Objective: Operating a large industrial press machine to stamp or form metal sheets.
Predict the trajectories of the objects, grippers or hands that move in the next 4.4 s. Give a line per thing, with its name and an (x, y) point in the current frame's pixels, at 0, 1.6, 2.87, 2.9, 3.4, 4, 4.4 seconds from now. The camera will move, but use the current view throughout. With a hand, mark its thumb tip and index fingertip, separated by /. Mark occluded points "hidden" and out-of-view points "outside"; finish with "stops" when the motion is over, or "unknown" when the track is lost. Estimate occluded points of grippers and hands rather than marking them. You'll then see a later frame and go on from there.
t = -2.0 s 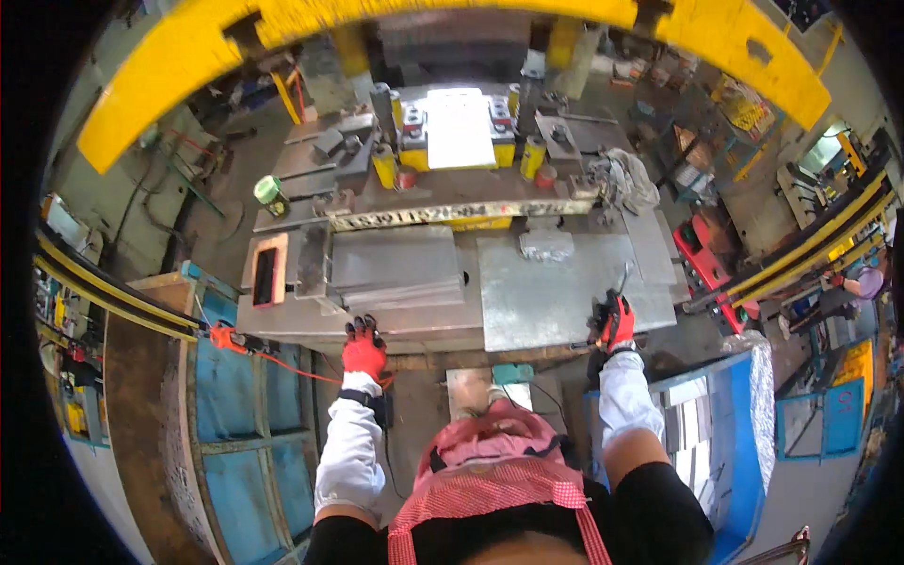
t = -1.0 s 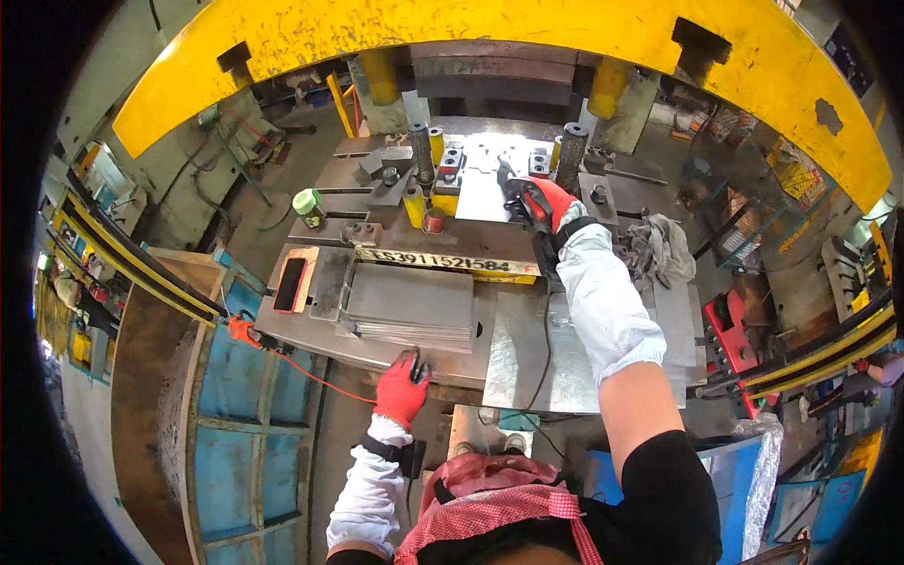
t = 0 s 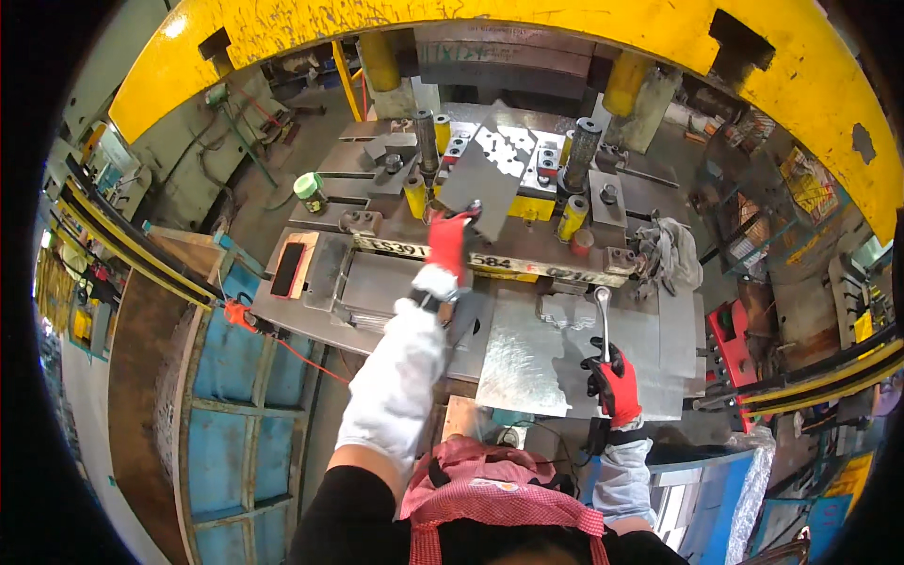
metal pickup tool with round tip: (605, 326) (553, 196) (643, 366) stops
left hand: (464, 216)/(460, 212) (466, 241)/(484, 232) (475, 235)/(490, 229) (474, 235)/(489, 229) (474, 235)/(490, 231) (468, 232)/(489, 229) (477, 232)/(491, 231)
right hand: (593, 364)/(593, 344) (536, 228)/(546, 209) (632, 369)/(624, 372) (631, 369)/(624, 372) (632, 368)/(625, 371) (631, 369)/(628, 368) (635, 369)/(620, 374)

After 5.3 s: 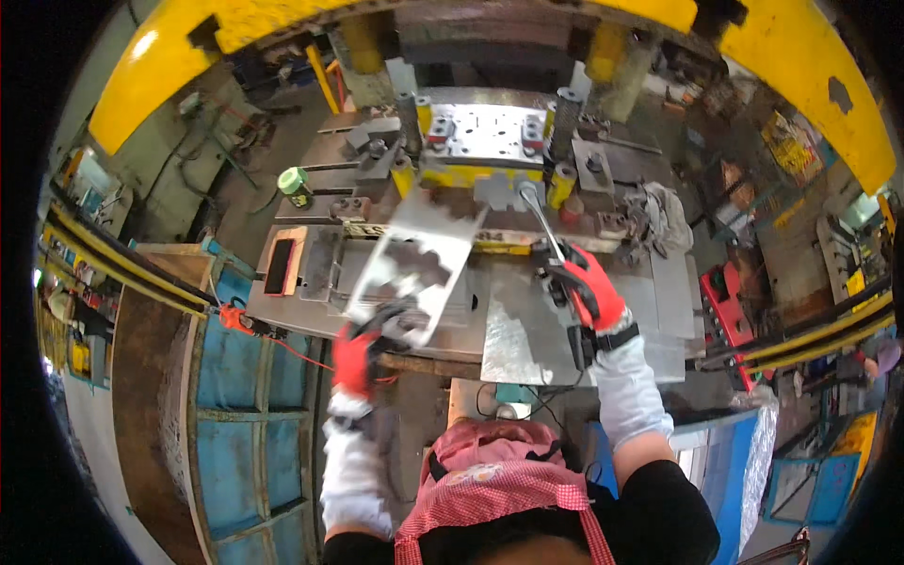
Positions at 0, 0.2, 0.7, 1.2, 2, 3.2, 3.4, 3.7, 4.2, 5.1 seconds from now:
metal pickup tool with round tip: (544, 226) (581, 308) (590, 298) (482, 264) (535, 295) (644, 334) (641, 329) (642, 329) (640, 327) (635, 327)
metal sheet with punched cutouts: (414, 264) (281, 366) hidden hidden hidden hidden hidden hidden hidden hidden
rectangular metal sheet: (381, 277) (381, 277) (381, 277) (381, 277) (468, 203) (472, 167) stops
small stamped metal plate: (506, 192) (552, 278) stops
left hand: (369, 338)/(369, 322) (258, 439)/(260, 424) (212, 389)/(212, 381) (416, 383)/(421, 371) (449, 220)/(450, 214) (453, 202)/(468, 203) (453, 202)/(467, 203) (453, 199)/(468, 202) (451, 200)/(465, 201) (439, 201)/(454, 199)
right hand: (555, 266)/(542, 255) (588, 336)/(578, 324) (590, 327)/(584, 313) (500, 284)/(498, 268) (542, 338)/(532, 318) (625, 336)/(628, 330) stops

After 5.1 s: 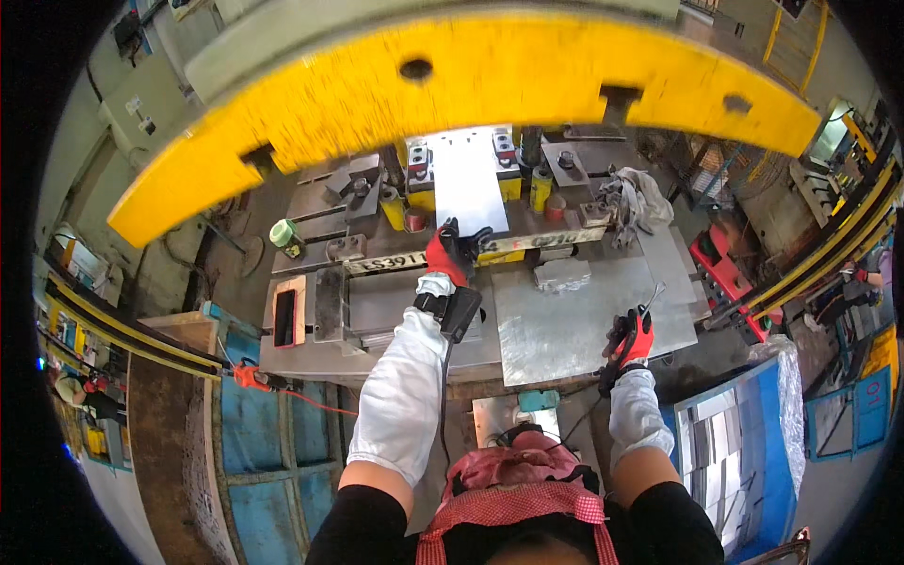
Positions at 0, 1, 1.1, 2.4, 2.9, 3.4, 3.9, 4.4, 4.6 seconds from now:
metal pickup tool with round tip: (647, 307) (499, 158) (502, 157) (630, 312) stops
small stamped metal plate: hidden (475, 141) (478, 141) (568, 273) stops
left hand: (444, 219)/(458, 216) (457, 223)/(466, 219) (458, 223)/(467, 219) (442, 223)/(454, 222) (414, 388)/(397, 364) (415, 384)/(400, 359) stops
right hand: (636, 313)/(636, 313) (503, 168)/(504, 181) (505, 166)/(508, 180) (622, 333)/(623, 332) stops

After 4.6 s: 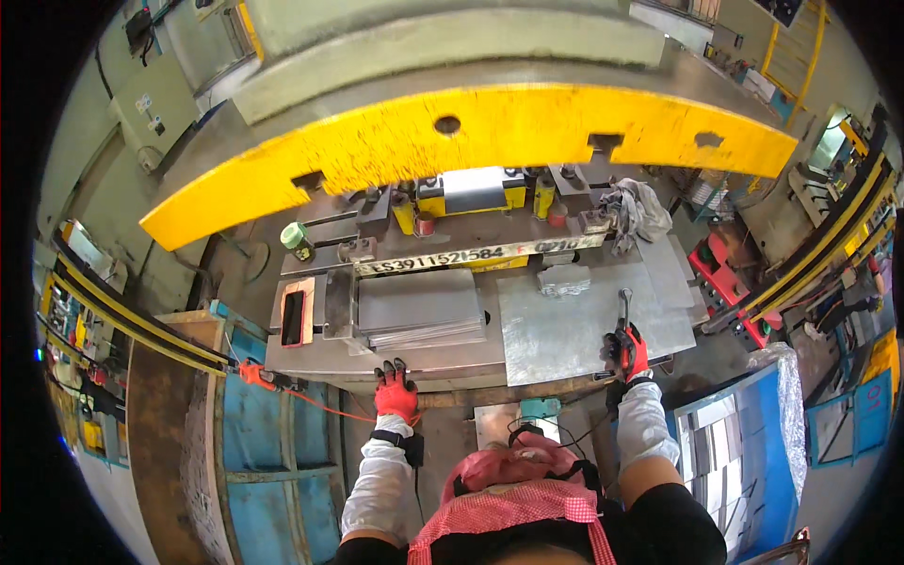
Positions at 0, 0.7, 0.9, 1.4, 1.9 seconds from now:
metal pickup tool with round tip: (626, 314) (630, 318) (641, 301) (503, 164) (607, 294)
small stamped metal plate: hidden hidden hidden (479, 146) (579, 268)
left hand: (411, 385)/(398, 362) (414, 388)/(396, 363) (417, 389)/(397, 370) (492, 224)/(500, 222) (473, 241)/(464, 226)
right hand: (621, 330)/(620, 329) (625, 333)/(621, 329) (627, 332)/(629, 315) (510, 179)/(507, 183) (618, 324)/(608, 310)

